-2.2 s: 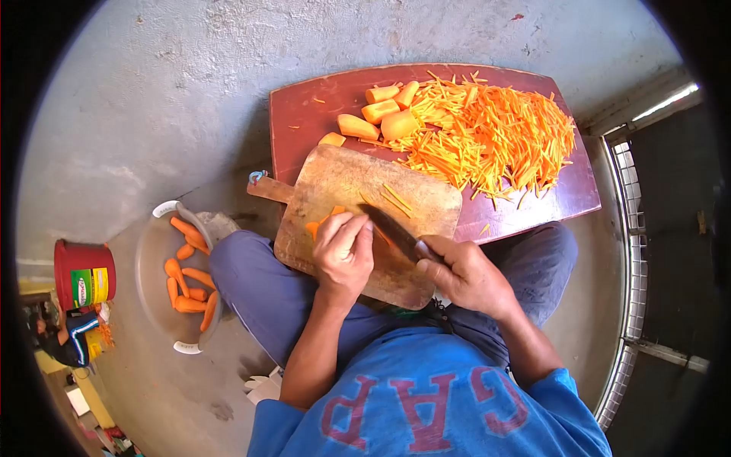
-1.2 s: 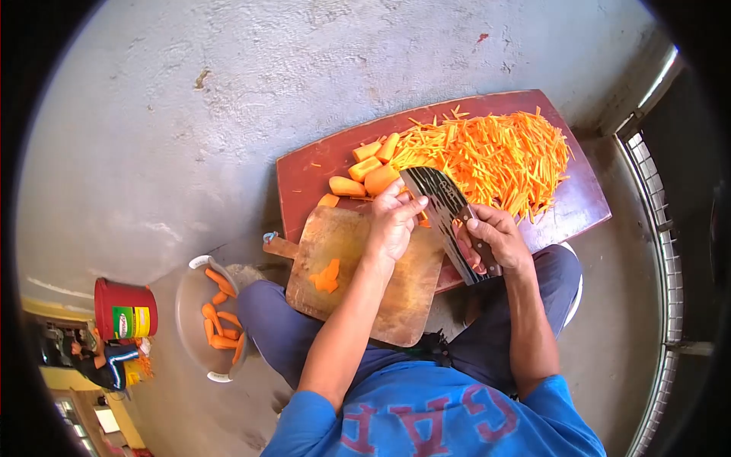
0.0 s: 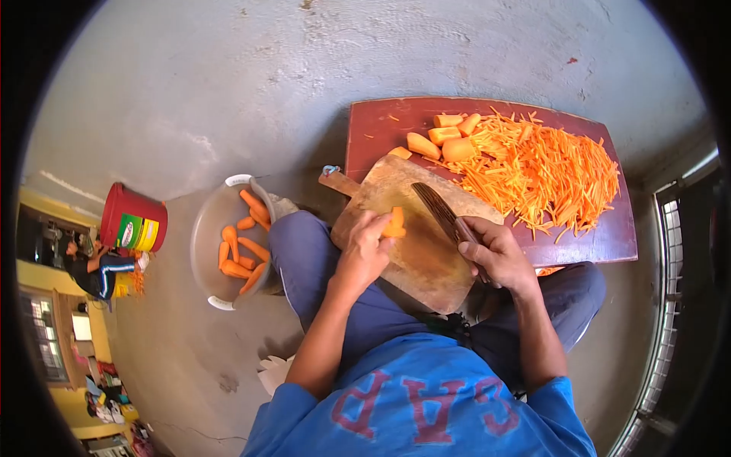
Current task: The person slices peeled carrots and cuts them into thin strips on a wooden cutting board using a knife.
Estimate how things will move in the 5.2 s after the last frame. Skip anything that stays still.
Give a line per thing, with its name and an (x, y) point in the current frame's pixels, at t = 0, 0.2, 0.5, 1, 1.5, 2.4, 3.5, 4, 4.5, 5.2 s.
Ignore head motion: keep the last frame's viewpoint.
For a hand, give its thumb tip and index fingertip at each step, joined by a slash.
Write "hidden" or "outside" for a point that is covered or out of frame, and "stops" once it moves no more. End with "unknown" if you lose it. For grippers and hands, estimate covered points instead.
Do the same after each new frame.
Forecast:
dark-bladed cleaver knife: (449, 223) (432, 231) (447, 233) (435, 243) (421, 243) (407, 224) (405, 237) (397, 225) (398, 232) (399, 237)
stack of thin carrot slices: (393, 224) (399, 224) (399, 229) (403, 228) (388, 223) (387, 223) (386, 223) (385, 221) (382, 223) (378, 221)
left hand: (393, 243)/(391, 216) (397, 240)/(391, 212) (398, 242)/(396, 214) (407, 241)/(407, 225) (399, 243)/(405, 224) (392, 244)/(402, 227) (385, 247)/(398, 228) (387, 248)/(397, 229) (388, 252)/(394, 231) (390, 254)/(391, 232)
right hand: (458, 246)/(452, 228) (445, 251)/(437, 236) (460, 255)/(451, 240) (449, 276)/(453, 242) (435, 277)/(437, 250) (422, 260)/(423, 236) (416, 271)/(418, 244) (412, 261)/(416, 240) (411, 264)/(415, 240) (412, 269)/(414, 248)

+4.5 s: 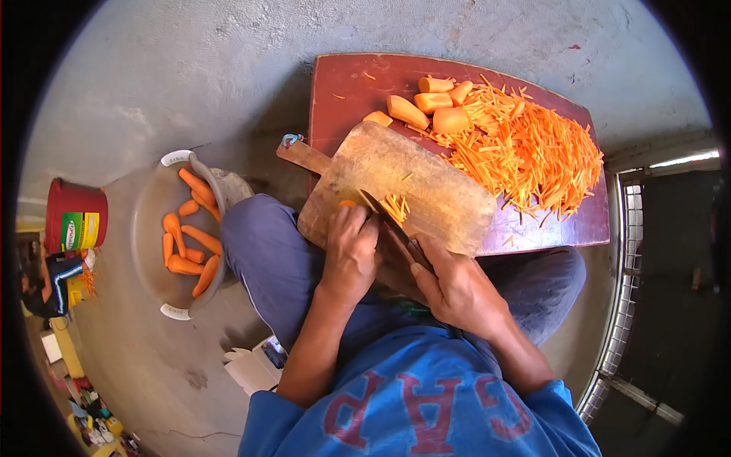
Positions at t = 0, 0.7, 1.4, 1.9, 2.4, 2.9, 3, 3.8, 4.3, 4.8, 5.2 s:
dark-bladed cleaver knife: (394, 228) (393, 232) (412, 232) (513, 189) (441, 202) (425, 196) (415, 184) (495, 187) (528, 190) (550, 195) (557, 174)
stack of thin carrot slices: (363, 209) (359, 207) (358, 200) (397, 171) (397, 168) (392, 167) hidden hidden hidden hidden hidden
left hand: (371, 243)/(380, 219) (374, 245)/(376, 221) (352, 223)/(350, 205) (385, 205)/(384, 187) (394, 179)/(397, 172) (390, 181)/(397, 171) (390, 182)/(397, 172) (392, 177)/(391, 176) (476, 162)/(464, 122) (503, 146)/(503, 133) (478, 133)/(475, 112)
right hand: (413, 268)/(416, 238) (412, 272)/(411, 245) (432, 259)/(432, 241) (516, 216)/(519, 207) (454, 233)/(456, 221) (435, 229)/(440, 210) (430, 220)/(434, 201) (502, 200)/(501, 197) (536, 207)/(523, 192) (565, 198)/(550, 179) (573, 187)/(556, 164)

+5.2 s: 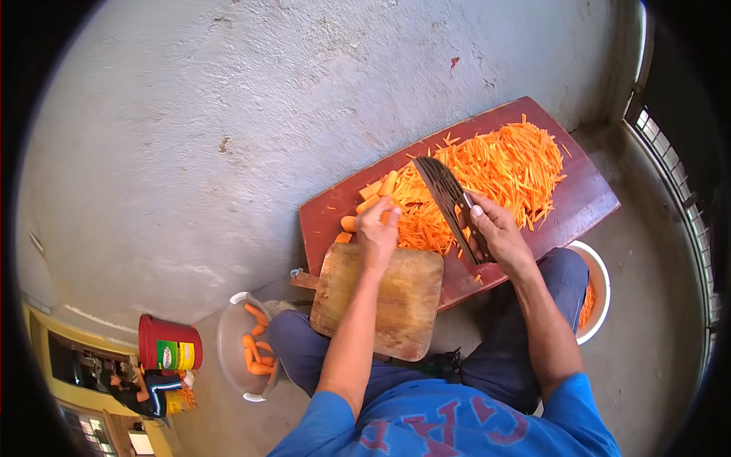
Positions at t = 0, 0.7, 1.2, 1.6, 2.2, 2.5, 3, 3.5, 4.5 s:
dark-bladed cleaver knife: (455, 206) (441, 217) (441, 218) (441, 219) (408, 283) (405, 308) (403, 323) (395, 316) (390, 316)
small flat carrot piece: (343, 238) (343, 236) (344, 235) (331, 233) (376, 288) (377, 296) stops
left hand: (398, 213)/(390, 199) (380, 230)/(366, 208) (344, 237)/(337, 232) (331, 233)/(331, 230) (369, 293)/(365, 278) (376, 303)/(374, 292) (372, 310)/(374, 299) (376, 320)/(373, 312) (372, 320)/(368, 312)
right hand: (469, 207)/(457, 196) (450, 237)/(455, 234) (447, 226)/(456, 240) (446, 233)/(451, 239) (416, 308)/(413, 289) (406, 332)/(406, 317) (403, 351)/(403, 320) (394, 346)/(390, 317) (392, 344)/(386, 318)

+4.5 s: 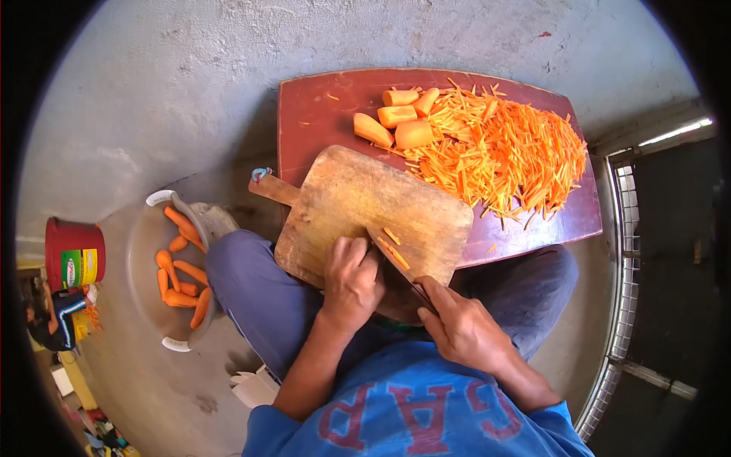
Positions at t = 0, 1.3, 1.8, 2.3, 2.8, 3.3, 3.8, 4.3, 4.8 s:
dark-bladed cleaver knife: (399, 267) (483, 184) (456, 186) (423, 220) stops
left hand: (375, 270)/(376, 258) (370, 247)/(369, 247) (389, 244)/(390, 222) (395, 253)/(398, 236) (385, 193)/(387, 172) (389, 194)/(382, 173) (408, 170)/(393, 128) (411, 163)/(394, 119) (401, 163)/(386, 127)
right hand: (422, 314)/(419, 280) (496, 212)/(494, 195) (481, 240)/(476, 206) (464, 244)/(457, 210) (465, 187)/(460, 165) (444, 221)/(459, 171) (448, 219)/(460, 169) (481, 219)/(502, 229) (511, 194)/(525, 160)

